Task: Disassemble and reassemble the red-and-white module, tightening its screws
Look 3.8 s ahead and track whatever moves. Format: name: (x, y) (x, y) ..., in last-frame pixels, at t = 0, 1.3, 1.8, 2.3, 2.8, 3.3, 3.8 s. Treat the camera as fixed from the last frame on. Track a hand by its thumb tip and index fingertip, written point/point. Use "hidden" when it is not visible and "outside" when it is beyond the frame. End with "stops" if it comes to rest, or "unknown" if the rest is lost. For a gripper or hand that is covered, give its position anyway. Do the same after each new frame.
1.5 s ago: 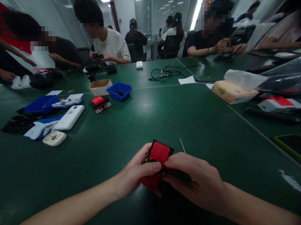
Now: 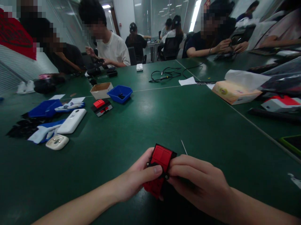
red and black module: (159, 169) (156, 165) (153, 142) (152, 142) (145, 137) stops
screwdriver with translucent handle: (185, 151) (185, 151) (185, 151) (185, 151) (180, 151) (180, 145) (182, 141)
left hand: (162, 168)/(166, 156) (158, 167)/(160, 152) (155, 136)/(156, 133) (155, 136)/(152, 131) (149, 132)/(148, 128) stops
right hand: (173, 176)/(170, 179) (178, 186)/(167, 180) unknown

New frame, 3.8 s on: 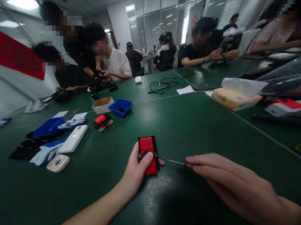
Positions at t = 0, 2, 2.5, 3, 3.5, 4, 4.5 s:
screwdriver with translucent handle: (186, 164) hidden (196, 184) (196, 187) (193, 190) (176, 176) (190, 186)
left hand: (152, 151)/(150, 144) (156, 155)/(149, 144) (158, 158)/(149, 144) (158, 158)/(150, 143) (159, 158)/(151, 144) (157, 156)/(149, 144) (158, 155)/(150, 145)

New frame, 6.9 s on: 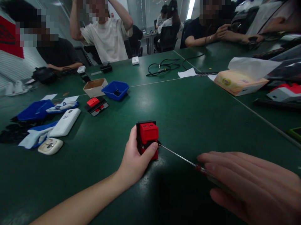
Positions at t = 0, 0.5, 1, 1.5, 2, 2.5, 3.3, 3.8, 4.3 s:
screwdriver with translucent handle: (197, 167) (195, 165) (192, 166) (187, 181) (187, 181) (186, 188) (187, 182) (187, 188) (188, 182)
left hand: (157, 142)/(147, 127) (155, 141)/(147, 128) (155, 139)/(147, 128) (160, 144)/(150, 126) (162, 146)/(151, 126) stops
right hand: (214, 186)/(199, 176) (212, 180)/(196, 173) (211, 185)/(193, 178) (210, 201)/(189, 195) (209, 199)/(187, 191) (205, 199)/(188, 199) (205, 198)/(187, 190) (208, 203)/(187, 197) (204, 200)/(192, 189)

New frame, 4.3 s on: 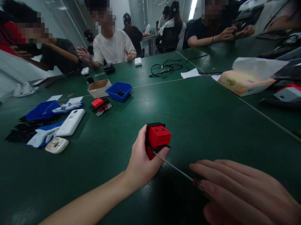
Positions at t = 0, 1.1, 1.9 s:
right hand: (212, 200)/(199, 188) (215, 203)/(202, 188) (215, 194)/(196, 192)

